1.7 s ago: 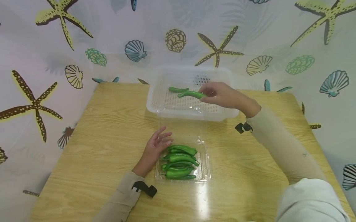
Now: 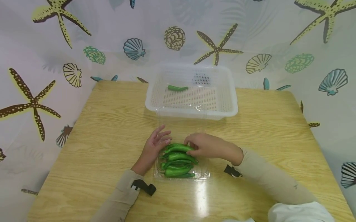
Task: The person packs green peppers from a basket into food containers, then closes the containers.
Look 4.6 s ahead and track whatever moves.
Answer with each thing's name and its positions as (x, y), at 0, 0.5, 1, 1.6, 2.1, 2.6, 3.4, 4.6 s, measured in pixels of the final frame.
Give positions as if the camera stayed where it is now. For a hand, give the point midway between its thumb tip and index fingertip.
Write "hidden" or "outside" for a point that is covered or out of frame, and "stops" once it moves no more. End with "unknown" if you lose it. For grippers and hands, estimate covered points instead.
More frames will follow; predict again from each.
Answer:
right hand: (186, 149) (186, 151) (185, 150) (184, 148) (186, 134) (193, 111) (187, 88) (186, 78)

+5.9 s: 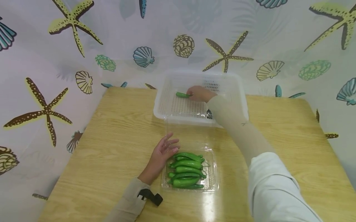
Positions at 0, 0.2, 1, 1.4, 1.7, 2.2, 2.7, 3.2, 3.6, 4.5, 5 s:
short thick green pepper: (185, 96) (185, 96) (186, 98) (185, 97) (185, 87) (192, 81) (198, 91) (202, 98) (205, 101) (188, 157) (187, 176)
right hand: (188, 98) (189, 98) (190, 101) (189, 99) (190, 91) (196, 86) (204, 95) (208, 103) (211, 107) (195, 158) (194, 175)

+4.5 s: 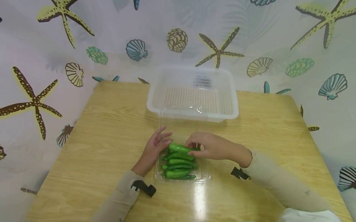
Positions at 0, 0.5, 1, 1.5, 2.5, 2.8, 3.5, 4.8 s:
short thick green pepper: (181, 149) (180, 169) (181, 169) (185, 168) (191, 166) stops
left hand: (169, 133) (169, 133) (169, 133) (169, 133) (170, 133) (171, 134) (165, 136) (161, 138)
right hand: (188, 150) (186, 167) (185, 167) (190, 158) (202, 136) (201, 137) (201, 139) (205, 137)

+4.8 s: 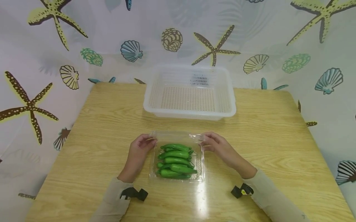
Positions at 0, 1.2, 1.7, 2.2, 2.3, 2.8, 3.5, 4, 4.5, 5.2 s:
clear plastic clamshell container: (177, 157) (180, 158) (184, 153) (183, 149) (183, 148) (187, 139) (186, 137) (186, 137) (186, 135) (186, 133)
left hand: (158, 139) (159, 139) (162, 142) (162, 138) (163, 136) (167, 128) (165, 139) (165, 139) (165, 138) (166, 135)
right hand: (202, 136) (203, 138) (207, 135) (207, 136) (208, 137) (211, 135) (210, 132) (210, 140) (208, 138) (208, 137)

